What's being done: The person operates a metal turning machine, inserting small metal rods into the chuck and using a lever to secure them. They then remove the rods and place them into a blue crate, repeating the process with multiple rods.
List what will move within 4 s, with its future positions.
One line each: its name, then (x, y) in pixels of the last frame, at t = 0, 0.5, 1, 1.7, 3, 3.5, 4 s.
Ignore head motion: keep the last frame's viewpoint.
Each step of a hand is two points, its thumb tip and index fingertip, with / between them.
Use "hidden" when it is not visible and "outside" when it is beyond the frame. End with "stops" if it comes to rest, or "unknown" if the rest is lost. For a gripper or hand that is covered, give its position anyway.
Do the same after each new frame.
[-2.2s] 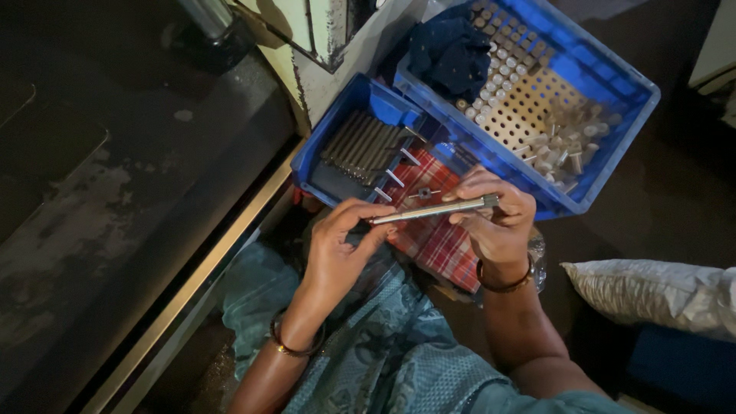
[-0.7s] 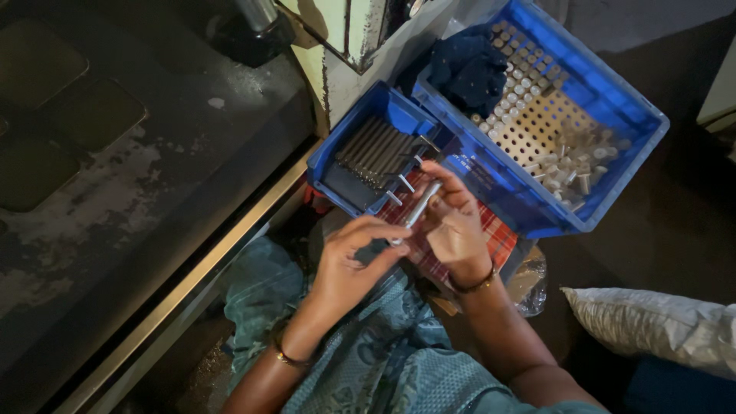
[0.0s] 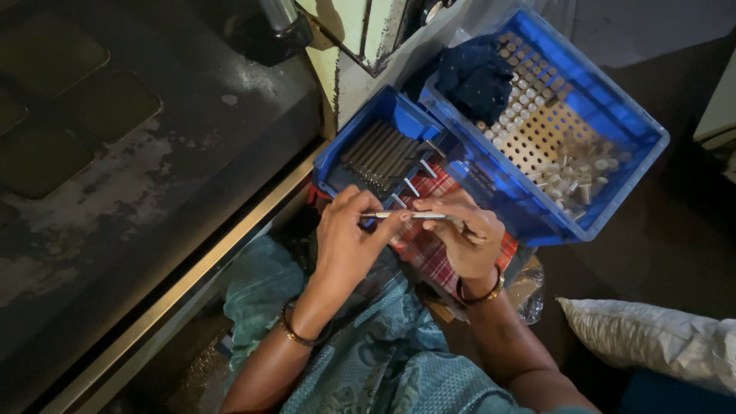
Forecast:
polished steel rod: (408, 215) (417, 210) (415, 213) (399, 229) (406, 229) (424, 220) (537, 122)
left hand: (405, 216)/(377, 219) (383, 199)/(374, 216) (403, 218)/(386, 224) (408, 227)/(384, 234) (417, 234)/(389, 235) (387, 226)/(386, 235) (373, 240)/(381, 245)
right hand: (428, 217)/(428, 205) (433, 211)/(434, 194) (438, 213)/(442, 192) (428, 237)/(427, 233) (441, 227)/(443, 222) (441, 225)/(445, 201) (568, 123)/(585, 102)

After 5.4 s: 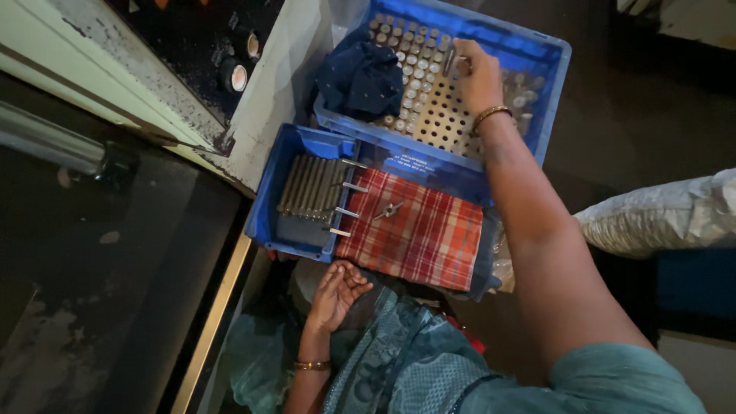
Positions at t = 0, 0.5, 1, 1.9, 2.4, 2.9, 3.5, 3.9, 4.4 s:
small translucent plastic cap: hidden hidden hidden hidden (473, 45) (459, 52) (454, 57) stops
right hand: (463, 57)/(456, 38) (464, 85)/(454, 45) (488, 75)/(486, 53) (453, 79)/(464, 68) (462, 44)/(470, 31) (456, 49)/(466, 39) (456, 57)/(450, 50) (458, 58)/(447, 44) (454, 60)/(442, 51)

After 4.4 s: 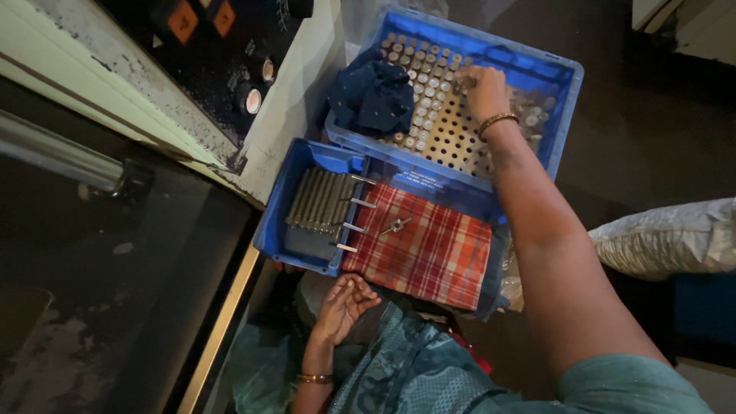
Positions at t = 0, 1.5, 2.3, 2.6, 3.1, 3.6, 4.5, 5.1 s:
dark steel rod: hidden hidden (323, 177) (336, 228) (340, 297) (354, 349) hidden hidden
left hand: (350, 278)/(359, 279) (316, 222)/(329, 206) (303, 186)/(308, 181) (305, 247)/(311, 236) (341, 302)/(339, 292) (370, 362)/(334, 359) (293, 330)/(313, 347) (292, 338)/(305, 350)
right hand: (465, 79)/(454, 70) (456, 64)/(455, 58) (449, 58)/(442, 46) (421, 56)/(414, 36) (346, 313)/(351, 294) (371, 364)/(360, 351) (419, 227)/(417, 224) (404, 225)/(409, 223)

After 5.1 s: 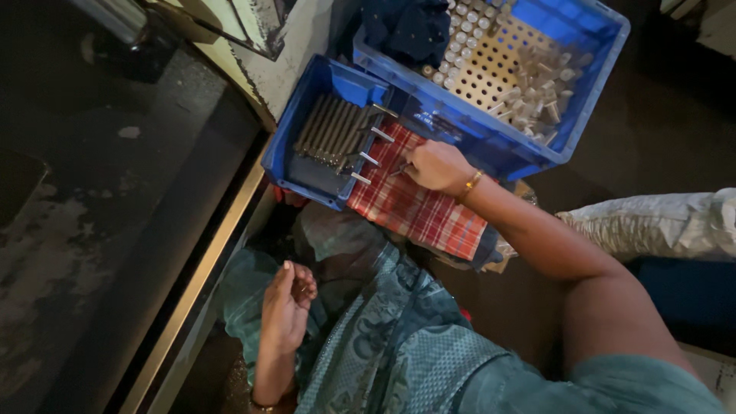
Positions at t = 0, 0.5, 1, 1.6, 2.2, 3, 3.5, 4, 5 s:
sliding machine door with handle: (92, 190) (92, 190) (92, 190) (92, 190) (92, 190) (92, 190) (92, 190) (92, 190) outside
left hand: (286, 265)/(299, 278) (290, 265)/(302, 277) (297, 260)/(310, 271) (297, 262)/(308, 273) (299, 259)/(310, 270) outside outside (229, 319)/(244, 290) outside
right hand: (411, 170)/(416, 169) (403, 143)/(414, 150) (401, 159)/(409, 160) (407, 175)/(416, 174) (402, 159)/(409, 159) (415, 166)/(398, 148) (394, 152)/(382, 142) (365, 197)/(353, 191) (350, 156)/(339, 148)

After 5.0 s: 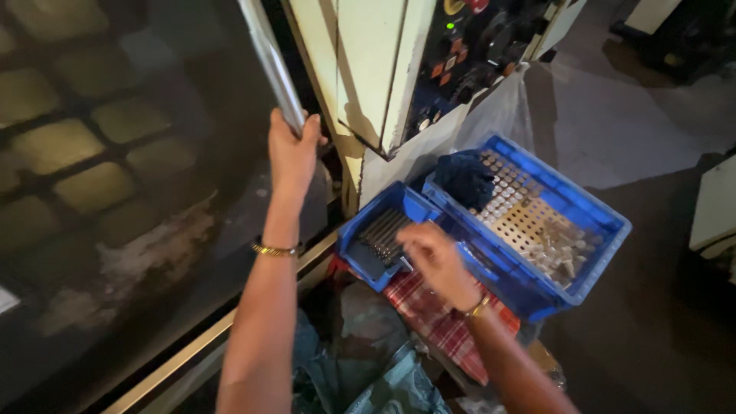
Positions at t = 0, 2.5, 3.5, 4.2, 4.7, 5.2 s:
dark steel rod: hidden (433, 296) hidden hidden (297, 276) (94, 198)
small metal lathe dog clamp: (439, 285) (439, 285) (431, 306) (451, 270) (302, 255) (85, 199)
sliding machine door with handle: (132, 173) outside stops
polished steel rod with clamp: hidden (54, 206) (433, 319) hidden hidden hidden
left hand: (315, 116)/(303, 116) (32, 179)/(32, 181) (434, 322)/(439, 319) (452, 311)/(457, 308) (328, 295)/(332, 286) (156, 186)/(155, 183)
right hand: (408, 247)/(403, 238) (443, 146)/(433, 132) (448, 310)/(440, 296) (457, 287)/(456, 259) (329, 280)/(325, 249) (338, 283)/(323, 271)

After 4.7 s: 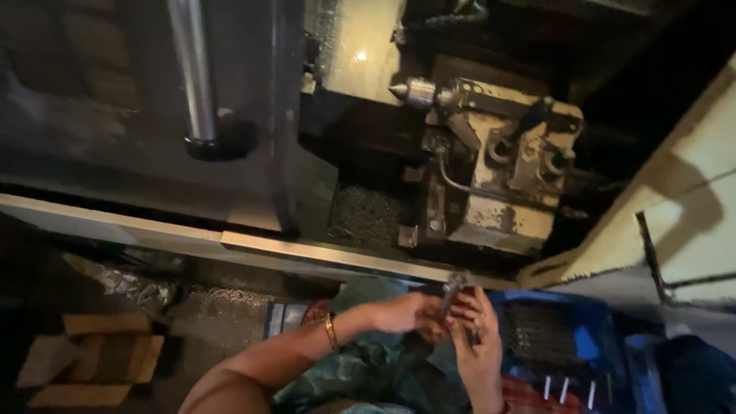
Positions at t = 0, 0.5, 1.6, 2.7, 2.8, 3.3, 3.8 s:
dark steel rod: (447, 302) (382, 112) (349, 81) (356, 76) (356, 76) (369, 87) (366, 82)
small metal lathe dog clamp: (457, 281) (366, 100) (328, 77) (326, 74) (324, 77) (316, 79) (316, 79)
left hand: (440, 327)/(449, 324) (412, 128)/(412, 124) (379, 79)/(378, 73) (377, 65)/(382, 65) (375, 62)/(379, 64) (377, 63)/(379, 69) (376, 61)/(375, 59)
right hand: (455, 320)/(476, 293) (456, 327)/(450, 301) (437, 324)/(441, 308) (449, 325)/(441, 306) (442, 328)/(443, 311) (485, 352)/(484, 343) outside

